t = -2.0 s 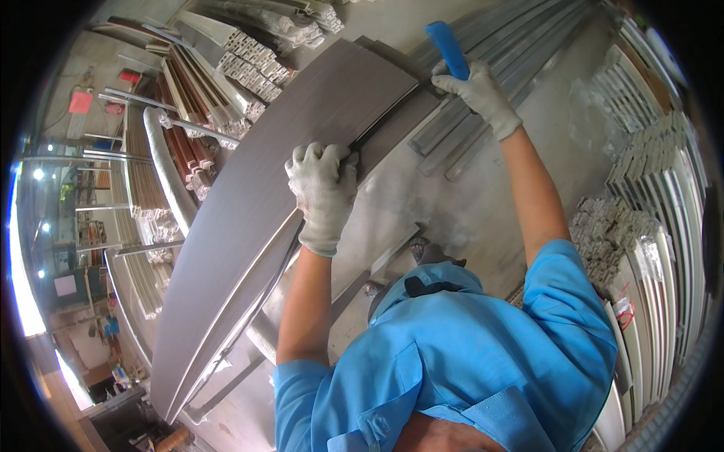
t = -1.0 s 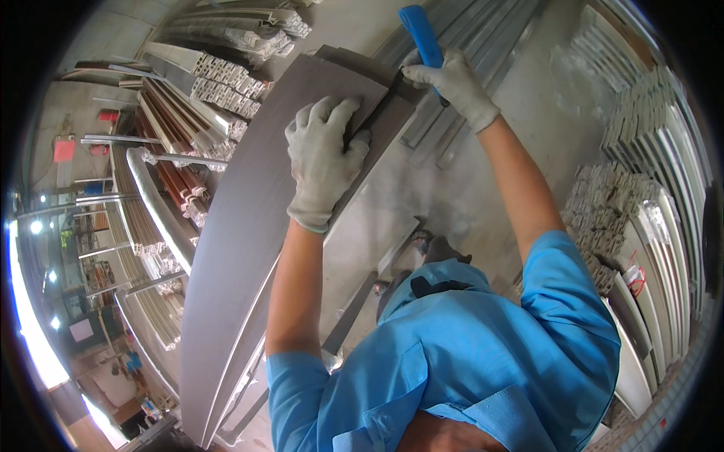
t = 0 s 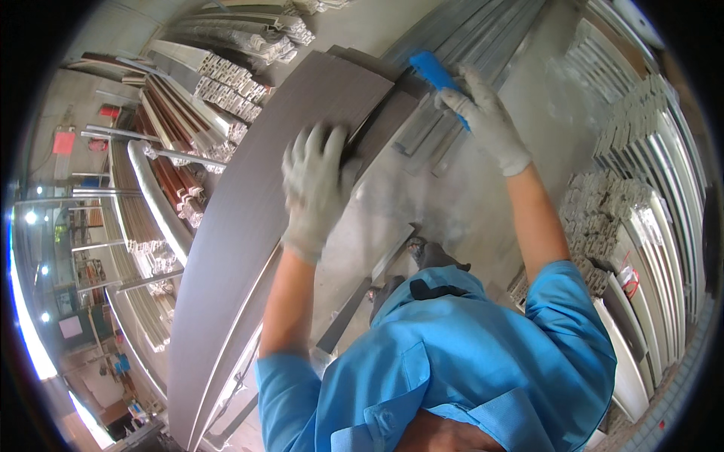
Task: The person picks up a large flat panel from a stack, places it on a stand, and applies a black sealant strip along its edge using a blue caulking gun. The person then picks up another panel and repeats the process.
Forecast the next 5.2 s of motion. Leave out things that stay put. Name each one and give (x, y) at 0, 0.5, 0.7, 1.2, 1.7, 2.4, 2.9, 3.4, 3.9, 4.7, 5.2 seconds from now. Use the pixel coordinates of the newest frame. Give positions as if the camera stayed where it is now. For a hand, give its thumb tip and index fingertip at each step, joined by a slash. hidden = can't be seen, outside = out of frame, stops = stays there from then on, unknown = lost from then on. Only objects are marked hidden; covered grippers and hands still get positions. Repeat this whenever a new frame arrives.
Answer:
blue utility knife: (441, 81) (448, 102) (442, 111) (425, 83) (316, 219) (419, 90) (292, 250) (290, 244) (300, 240) (236, 355) (257, 329)
long black rubber seal strip: (364, 130) (298, 229) (280, 248) (283, 261) (285, 267) (274, 270) (262, 288) (233, 366) (225, 368) (216, 381) (213, 385)
left hand: (354, 159)/(343, 128) (284, 279)/(269, 271) (260, 289)/(255, 282) (268, 298)/(264, 294) (281, 293)/(274, 289) (277, 297)/(271, 293) (260, 303)/(262, 291) (224, 395)/(226, 393) (219, 392)/(215, 391) (221, 389)/(216, 388) (220, 390)/(218, 384)
right hand: (441, 86)/(443, 69) (443, 84)/(436, 71) (432, 102)/(430, 82) (423, 89)/(433, 75) (320, 227)/(334, 216) (414, 96)/(425, 85) (295, 263)/(304, 244) (293, 258)/(306, 236) (298, 249)/(310, 231) (239, 366)/(241, 349) (255, 339)/(252, 317)

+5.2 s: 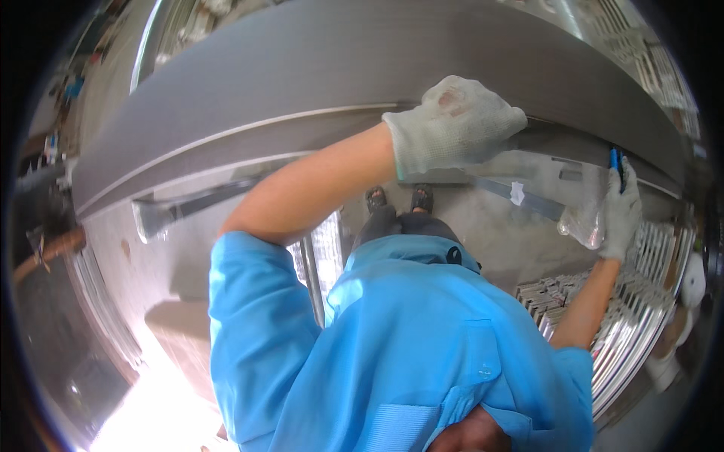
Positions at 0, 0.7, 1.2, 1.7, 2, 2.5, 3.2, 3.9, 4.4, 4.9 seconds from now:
blue utility knife: (617, 166) (608, 169) (586, 162) (390, 137) (417, 148) (431, 148) (420, 145) (431, 127) (437, 133) (273, 145)
long black rubber seal strip: (543, 130) (308, 116) (323, 129) (283, 133) (232, 140) (198, 161) (169, 197) (152, 174) (167, 166) (158, 174)
left hand: (503, 138)/(496, 125) (207, 147)/(213, 136) (229, 153)/(219, 146) (231, 153)/(226, 144) (196, 162)/(202, 150) (161, 178)/(171, 180) (120, 228)/(119, 222) (126, 182)/(141, 186) (139, 186)/(135, 182) (151, 186)/(148, 178)
right hand: (620, 172)/(628, 161) (605, 167)/(614, 154) (583, 161)/(598, 155) (386, 163)/(415, 129) (409, 157)/(428, 127) (425, 156)/(438, 126) (411, 150)/(439, 127) (422, 134)/(445, 128) (426, 138)/(462, 132) (260, 154)/(290, 141)

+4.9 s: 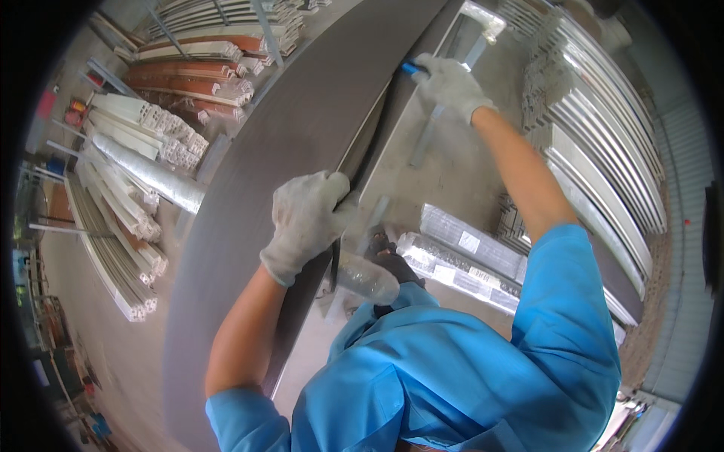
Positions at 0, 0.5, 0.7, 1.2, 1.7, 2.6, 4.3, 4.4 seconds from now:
blue utility knife: (414, 70) (375, 132) (376, 131) (377, 132) (285, 319) (304, 302) stops
long black rubber seal strip: (362, 153) (360, 177) (344, 251) (296, 331) (273, 368) (241, 431) (245, 436) (244, 437)
left hand: (351, 197)/(337, 202) (365, 209)/(363, 212) (332, 307)/(345, 303) (282, 395)/(276, 390) (282, 389)/(279, 381) outside outside outside
right hand: (416, 75)/(417, 63) (382, 137)/(381, 123) (383, 138)/(380, 122) (378, 139)/(384, 126) (295, 332)/(297, 310) (303, 312)/(300, 286) (302, 313)/(310, 278) (303, 312)/(310, 278)

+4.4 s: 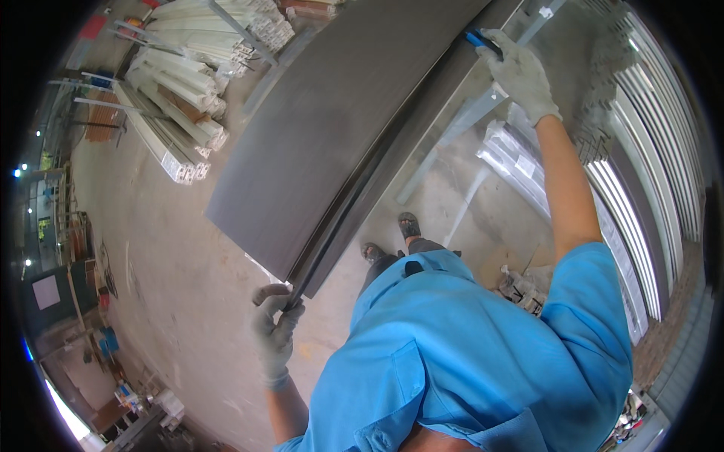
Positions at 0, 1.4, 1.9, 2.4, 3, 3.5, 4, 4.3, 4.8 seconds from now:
blue utility knife: (483, 43) (464, 63) (336, 253) (362, 228) (325, 259) (347, 284) (289, 265) (288, 278) (270, 277)
long black rubber seal strip: (328, 243) (331, 248) (314, 263) (302, 273) (309, 272) (303, 266) (285, 268) (274, 281) (266, 284)
left hand: (301, 306)/(295, 297) (299, 297)/(298, 293) (304, 282)/(301, 274) (296, 280)/(289, 275) (310, 280)/(306, 273) (304, 270)/(299, 265) (293, 269)/(291, 254) (289, 277)/(284, 265) (291, 277)/(280, 254)
right hand: (481, 49)/(487, 32) (463, 68)/(470, 53) (342, 277)/(353, 248) (364, 244)/(369, 211) (332, 279)/(342, 259) (327, 298)/(341, 264) (312, 267)/(269, 252) (306, 277)/(284, 266) (280, 293)/(267, 268)

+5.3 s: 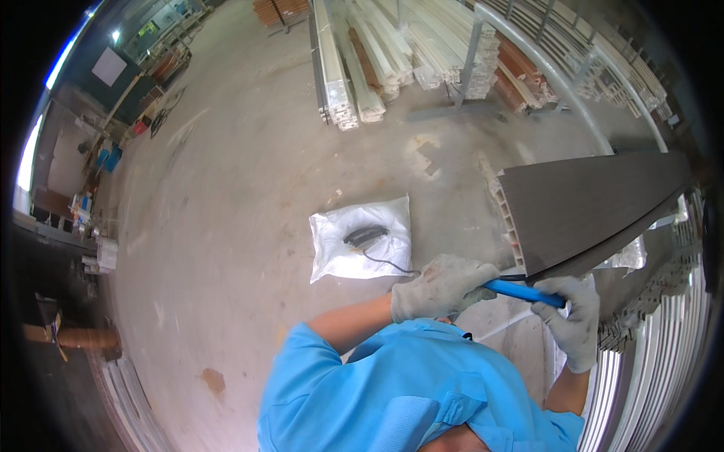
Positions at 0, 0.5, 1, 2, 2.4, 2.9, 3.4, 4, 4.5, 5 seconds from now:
blue utility knife: (524, 293) (501, 313) (490, 325) (492, 346) (496, 304) (471, 313) (470, 324) (554, 366) hidden hidden
long black rubber seal strip: (503, 278) (474, 274) (470, 275) (444, 240) (420, 246) (425, 270) (433, 281) (475, 329) (522, 372) (612, 395)
left hand: (485, 296)/(490, 282) (461, 267)/(468, 246) (452, 280)/(454, 288) (426, 247)/(429, 261) (405, 252)/(411, 264) (418, 275)/(422, 271) (426, 288)/(431, 287) (420, 327)/(427, 319) (456, 328)/(456, 326) (604, 344)/(607, 337)
right hand: (528, 309)/(538, 281) (497, 336)/(498, 333) (483, 346)/(494, 335) (492, 353)/(499, 361) (493, 316)/(497, 314) (447, 341)/(467, 308) (457, 324)/(468, 311) (518, 342)/(530, 337) unknown

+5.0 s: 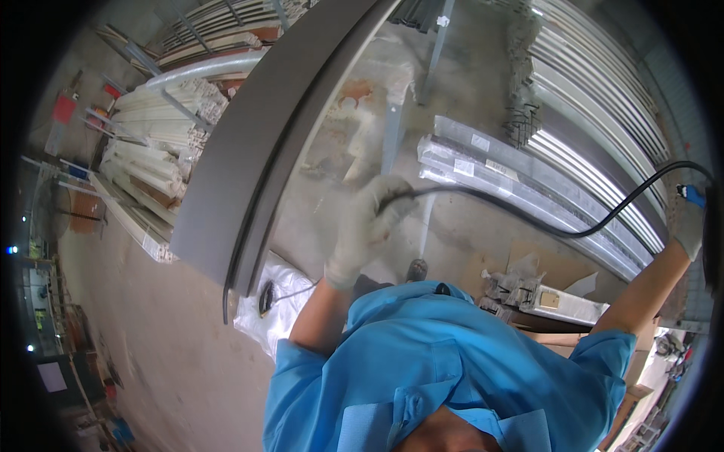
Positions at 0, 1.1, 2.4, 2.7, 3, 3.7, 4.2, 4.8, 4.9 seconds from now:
blue utility knife: hidden (533, 84) (548, 134) (550, 128) (541, 85) (520, 63) (540, 71) stops
long black rubber seal strip: (520, 215) hidden (382, 82) stops
left hand: (407, 206)/(405, 196) (397, 80)/(392, 80) (351, 44)/(332, 24) (346, 46)/(323, 26) (377, 12)/outside outside outside outside/(368, 14) outside/(373, 22)

